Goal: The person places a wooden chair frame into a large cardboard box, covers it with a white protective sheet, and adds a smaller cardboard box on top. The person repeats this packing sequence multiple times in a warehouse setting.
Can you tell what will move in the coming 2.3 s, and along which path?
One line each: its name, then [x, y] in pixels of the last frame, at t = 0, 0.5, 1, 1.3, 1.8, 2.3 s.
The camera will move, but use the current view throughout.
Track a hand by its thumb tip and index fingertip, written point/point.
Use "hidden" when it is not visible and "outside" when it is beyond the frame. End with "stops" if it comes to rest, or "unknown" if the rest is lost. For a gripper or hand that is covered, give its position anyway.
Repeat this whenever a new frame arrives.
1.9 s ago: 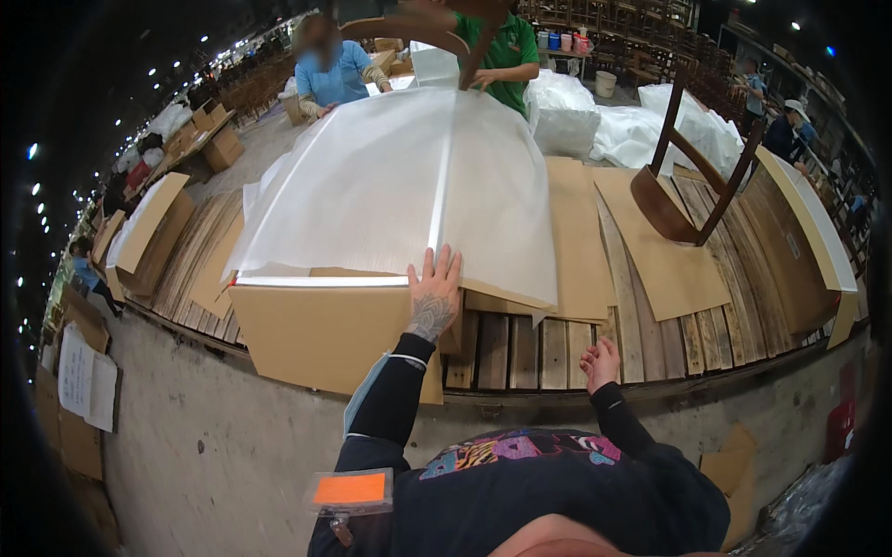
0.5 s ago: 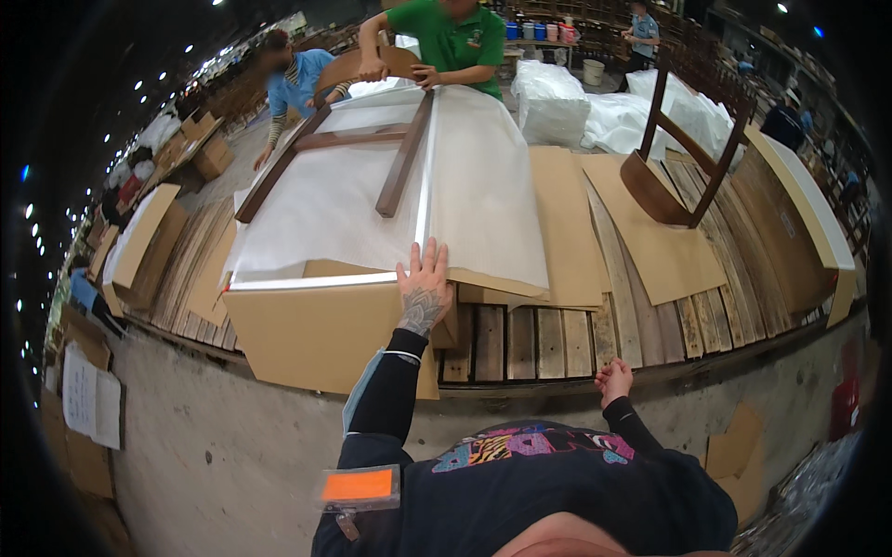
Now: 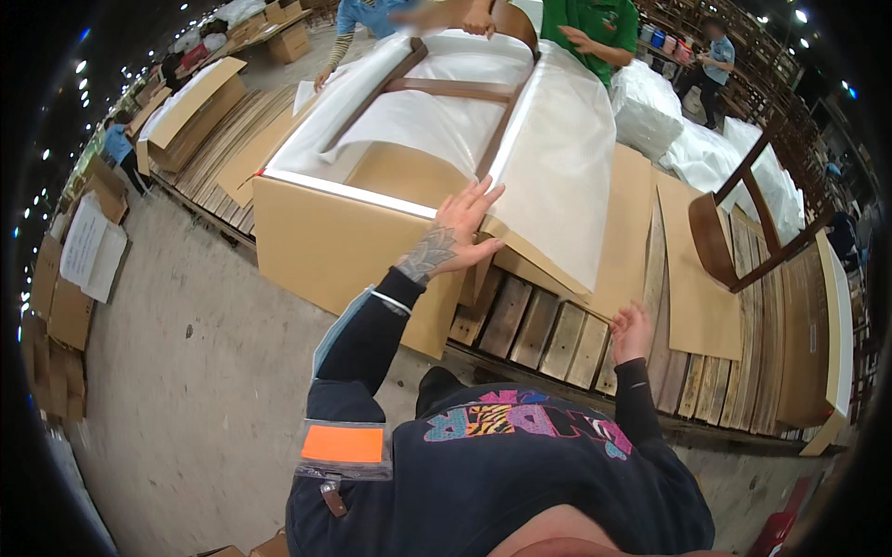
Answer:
left hand: [491, 241]/[495, 187] [448, 249]/[464, 205] [446, 406]/[493, 390] [407, 415]/[443, 404] [404, 438]/[443, 424] unknown
right hand: [634, 308]/[633, 303] [568, 302]/[579, 294] unknown

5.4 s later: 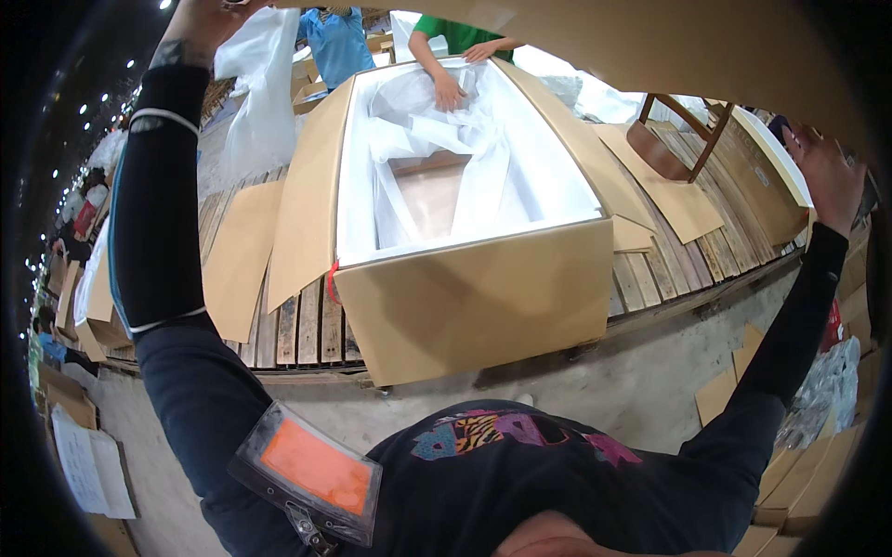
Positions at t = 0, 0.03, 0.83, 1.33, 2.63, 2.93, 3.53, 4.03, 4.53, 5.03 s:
small cardboard box marked EMPTY: [655, 42] [650, 41] [459, 95] [454, 94] [454, 139] [443, 127] [516, 122] [516, 122] [516, 122] hidden
white foam protective sheet: [258, 91] [258, 91] [258, 91] [258, 91] [258, 91] [258, 91] [419, 78] [411, 38] [430, 65] [542, 86]
left hand: outside outside [273, 160]/[289, 165] [289, 157]/[305, 159] [413, 240]/[403, 196] [409, 210]/[401, 172] [339, 165]/[346, 160] [302, 195]/[304, 184] [408, 105]/[418, 104] [397, 152]/[384, 157]

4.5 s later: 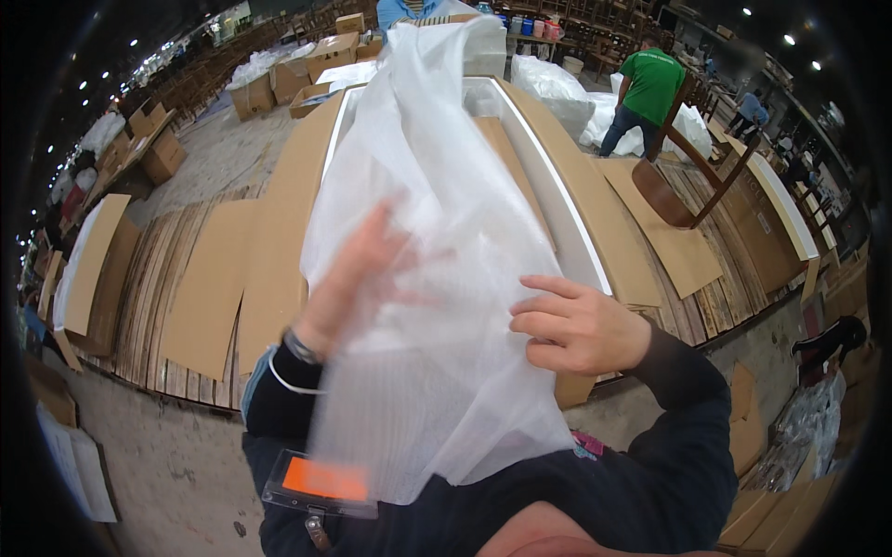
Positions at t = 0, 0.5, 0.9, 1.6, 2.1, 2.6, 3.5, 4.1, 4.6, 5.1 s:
white foam protective sheet: [432, 265] [557, 258] [521, 227] [483, 291] [463, 375] [490, 384] [507, 270] [470, 217] stops
wooden chair frame: [691, 153] [691, 153] [691, 153] [691, 153] [691, 153] [691, 153] [691, 153] [691, 153] [692, 166] [704, 169]
left hand: [393, 234]/[409, 199] [378, 272]/[363, 264] [382, 235]/[345, 223] [144, 308]/[154, 299] [159, 468]/[163, 451] [218, 515]/[222, 502] [332, 421]/[308, 429] [723, 235]/[713, 226] [702, 198]/[687, 189] [716, 189]/[708, 186]
right hand: [546, 349]/[557, 348] [663, 267]/[673, 272] [687, 274]/[686, 273] [693, 348]/[691, 342] [687, 363]/[683, 353] [678, 384]/[672, 373] [671, 465]/[674, 453] [723, 424]/[723, 422] [728, 397]/[724, 398] [744, 316]/[742, 317]

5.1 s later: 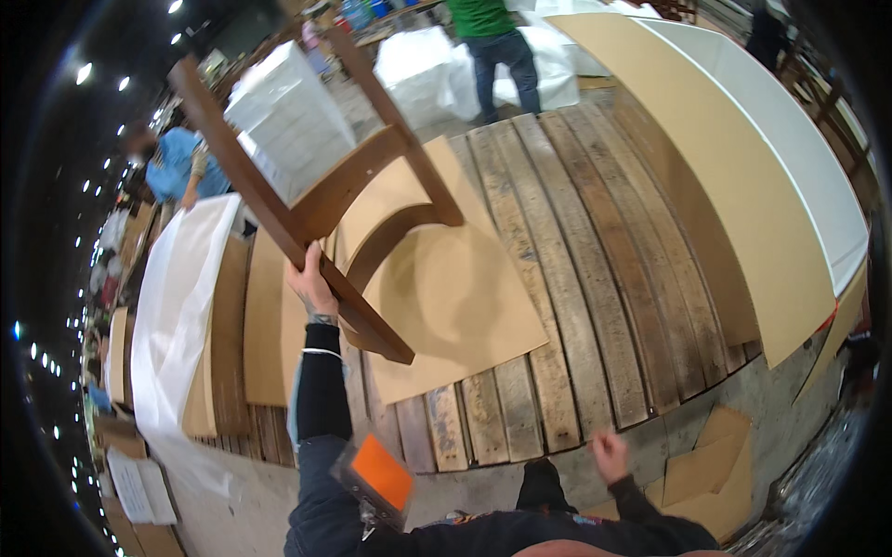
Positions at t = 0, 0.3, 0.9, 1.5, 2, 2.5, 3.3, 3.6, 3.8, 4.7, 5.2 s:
white foam protective sheet: [174, 313] [174, 313] [174, 313] [174, 313] [174, 313] [174, 313] [174, 313] [174, 313] [174, 313] [167, 399] [157, 421]
wooden chair frame: [351, 181] [259, 335] [114, 511] [89, 418] [95, 352] [122, 339] [146, 343] stops
left hand: [318, 244]/[312, 242] [203, 403]/[212, 396] unknown
right hand: [594, 440]/[592, 438] [477, 341]/[495, 313] [161, 465]/[157, 435] [79, 381]/[76, 364] [118, 353]/[120, 341] [149, 343]/[151, 339] [172, 351]/[174, 336] [172, 353]/[164, 332] [174, 353]/[168, 333] [156, 394]/[162, 390] [148, 426]/[143, 408]

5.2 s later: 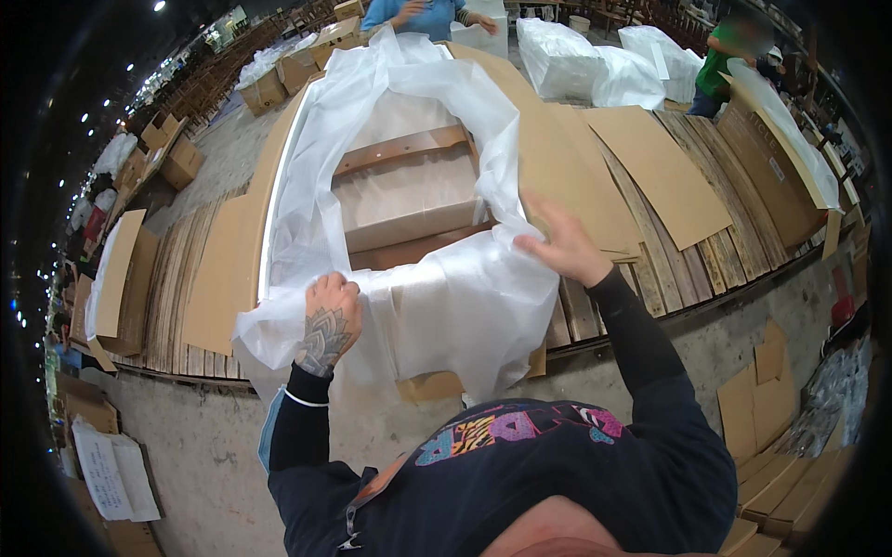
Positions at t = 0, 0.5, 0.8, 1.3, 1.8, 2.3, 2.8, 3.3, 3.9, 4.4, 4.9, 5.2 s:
white foam protective sheet: [411, 272] [427, 275] [431, 274] [461, 275] [463, 261] [468, 261] [472, 266] [516, 255] [492, 252] [519, 202] [513, 192] [445, 236]
wooden chair frame: [401, 146] [401, 146] [411, 147] [411, 125] [410, 124] [410, 122] [404, 120] [411, 113] [408, 116] [419, 145] [413, 149] [350, 264]
left hand: [350, 293]/[352, 284] [474, 189]/[472, 200] [505, 183]/[503, 205] [502, 151]/[507, 178] [497, 150]/[503, 177] [486, 142]/[491, 170] [482, 134]/[492, 163] [461, 118]/[479, 144] [468, 123]/[482, 148] [492, 178]/[494, 201] [485, 189]/[475, 204] [401, 293]/[462, 311]
right hand: [528, 228]/[535, 187] [488, 277]/[485, 257] [506, 289]/[494, 262] [527, 166]/[529, 160] [553, 177]/[546, 178] [537, 205]/[524, 187] [562, 207]/[553, 206] [579, 187]/[572, 185] [561, 288]/[564, 280] [607, 297]/[603, 292] [531, 399]/[525, 389] [455, 427]/[442, 423]

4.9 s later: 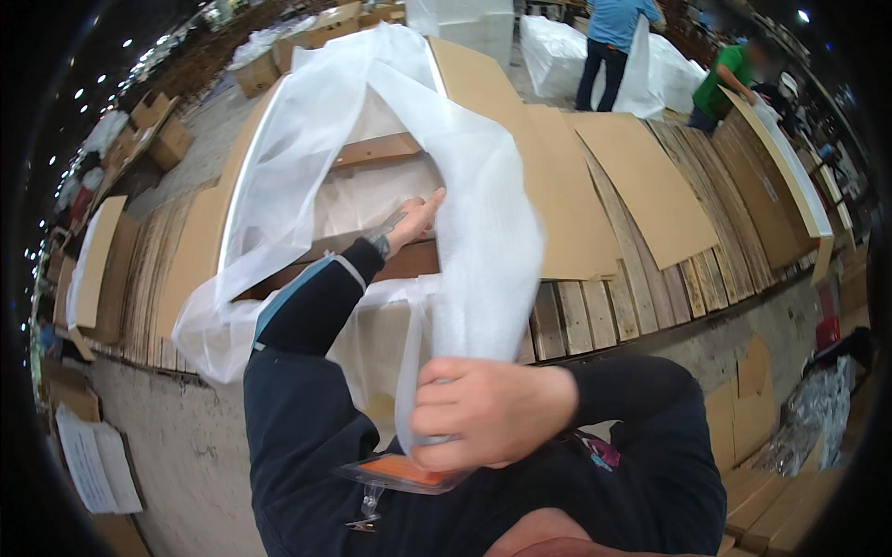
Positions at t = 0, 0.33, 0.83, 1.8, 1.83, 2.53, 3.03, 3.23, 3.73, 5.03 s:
white foam protective sheet: [446, 223] [377, 264] [315, 309] [328, 288] [331, 288] [353, 278] [329, 244] [338, 221] [366, 191] [454, 173]
wooden chair frame: [374, 150] [292, 279] [292, 279] [292, 279] [292, 279] [292, 279] [292, 279] [292, 279] hidden hidden
large foam-lined cardboard box: [383, 230] [383, 230] [383, 230] [343, 262] [343, 264] [364, 250] stops
left hand: [443, 200]/[434, 214] [319, 331]/[391, 347] [351, 416]/[356, 419] [221, 368]/[206, 356] [211, 377]/[194, 365] [248, 410]/[226, 381] [264, 354]/[272, 350] [188, 224]/[197, 206] [246, 202]/[247, 198] [602, 347]/[587, 359]
right hand: [447, 460]/[441, 450] [381, 464]/[367, 460] [413, 393]/[385, 357] [419, 395]/[403, 366] [420, 395]/[404, 367] [545, 346]/[527, 339] [459, 383]/[459, 377] [395, 153]/[387, 156] [423, 116]/[449, 76] [598, 424]/[599, 409]

